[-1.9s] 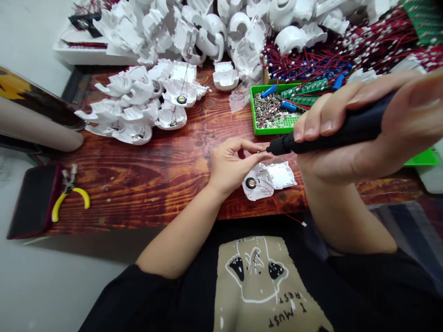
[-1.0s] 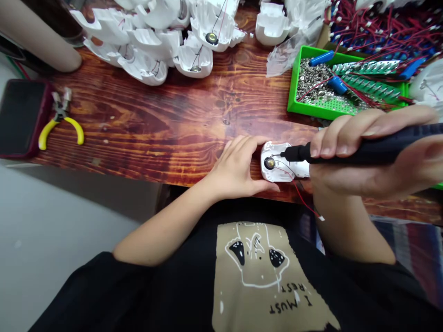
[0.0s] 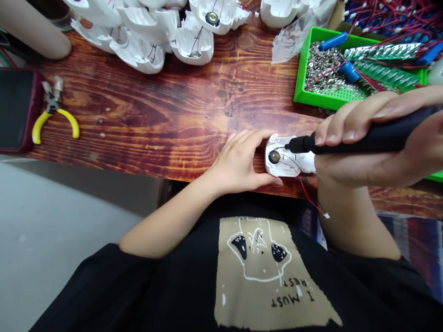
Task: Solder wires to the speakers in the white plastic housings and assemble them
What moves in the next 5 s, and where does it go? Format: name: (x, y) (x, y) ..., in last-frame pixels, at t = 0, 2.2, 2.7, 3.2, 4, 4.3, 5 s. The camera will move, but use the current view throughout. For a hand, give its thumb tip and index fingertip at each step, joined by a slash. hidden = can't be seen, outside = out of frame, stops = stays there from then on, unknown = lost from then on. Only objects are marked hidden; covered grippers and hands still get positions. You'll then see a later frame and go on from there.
black electric screwdriver: (384, 136) outside outside hidden hidden hidden hidden
white plastic housing with speaker: (289, 157) (302, 154) stops
right hand: outside/(391, 122) outside/(426, 13) outside unknown

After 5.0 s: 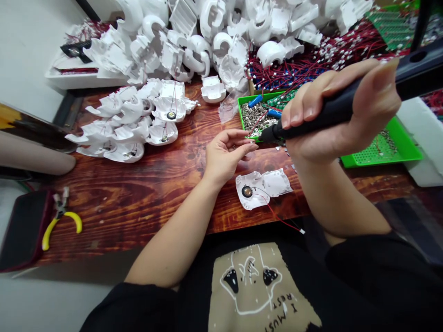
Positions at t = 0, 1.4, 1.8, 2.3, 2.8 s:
black electric screwdriver: (353, 101) (335, 107) (350, 152) (308, 194) (302, 192)
left hand: (258, 146)/(248, 135) (258, 147)/(249, 140) (236, 146)/(235, 151) (265, 220)/(245, 177) (265, 218)/(245, 177)

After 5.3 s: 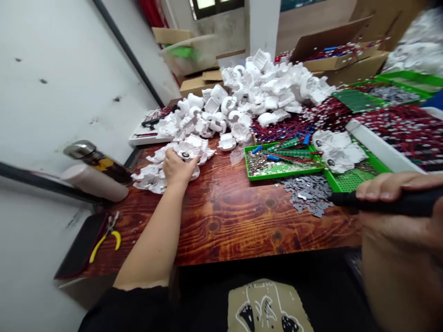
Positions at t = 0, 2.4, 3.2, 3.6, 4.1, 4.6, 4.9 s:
black electric screwdriver: hidden outside outside outside (371, 205) (358, 206) (353, 206)
white plastic housing with speaker: (190, 150) (200, 148) stops
white plastic housing with speaker: (344, 157) (256, 204) (264, 204) stops
left hand: (197, 158)/(172, 148) (252, 212)/(237, 185) (273, 215)/(275, 196) (280, 214)/(276, 186) (276, 216)/(252, 176) stops

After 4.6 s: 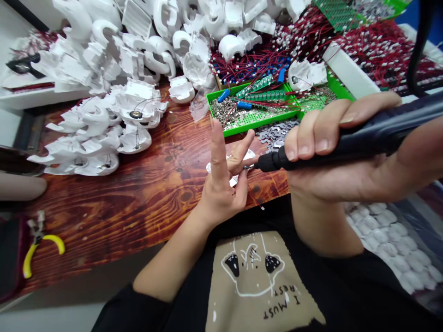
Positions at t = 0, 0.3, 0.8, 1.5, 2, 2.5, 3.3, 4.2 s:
black electric screwdriver: (370, 136) (368, 136) (349, 136) (278, 131) (246, 142) (243, 144) (321, 94) (368, 137)
left hand: (254, 172)/(215, 128) (256, 172)/(213, 127) (256, 174)/(221, 129) (239, 192)/(196, 147) (239, 192)/(215, 162) (237, 189)/(213, 162) (218, 168)/(217, 169) (240, 168)/(230, 163)

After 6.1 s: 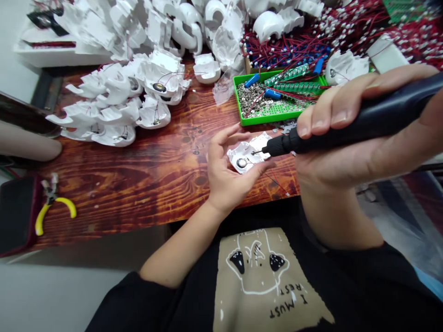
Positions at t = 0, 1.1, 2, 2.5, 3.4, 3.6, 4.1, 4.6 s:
black electric screwdriver: (374, 117) (269, 130) (260, 130) (269, 122) (311, 28) (312, 25) outside outside
white plastic housing with speaker: (249, 153) (250, 159) (248, 158) (248, 158) (262, 164) stops
left hand: (280, 167)/(240, 129) (259, 176)/(237, 147) (253, 175)/(234, 145) (253, 176)/(235, 145) (254, 183)/(236, 139) (256, 186)/(236, 139) (250, 136)/(237, 129) (247, 125)/(251, 135)
right hand: (441, 50)/(364, 93) (288, 99)/(268, 117) (256, 107)/(254, 124) (256, 126)/(264, 130) (274, 40)/(274, 64) (274, 35)/(273, 63) outside/(312, 41) outside/(323, 53)

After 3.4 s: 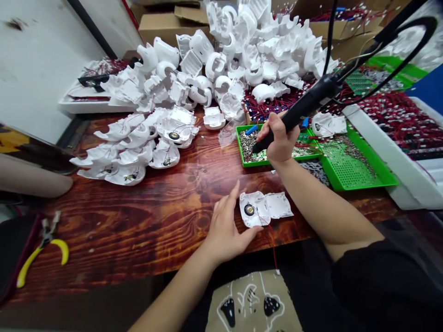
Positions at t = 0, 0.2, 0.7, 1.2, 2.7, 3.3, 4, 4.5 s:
black electric screwdriver: (298, 111) (298, 112) (336, 109) (340, 125) (317, 159) (323, 159) (321, 159) (322, 209)
left hand: (258, 227)/(240, 182) (260, 230)/(240, 183) (253, 182)/(241, 172) (251, 175)/(254, 181) (252, 181)/(251, 174) (253, 182)/(252, 174) (255, 185)/(253, 175) (267, 240)/(249, 191)
right hand: (271, 116)/(271, 127) (271, 115)/(270, 129) (314, 105)/(299, 125) (331, 121)/(309, 143) (399, 146)/(318, 155) outside/(325, 155) (356, 124)/(308, 162) (349, 198)/(319, 201)

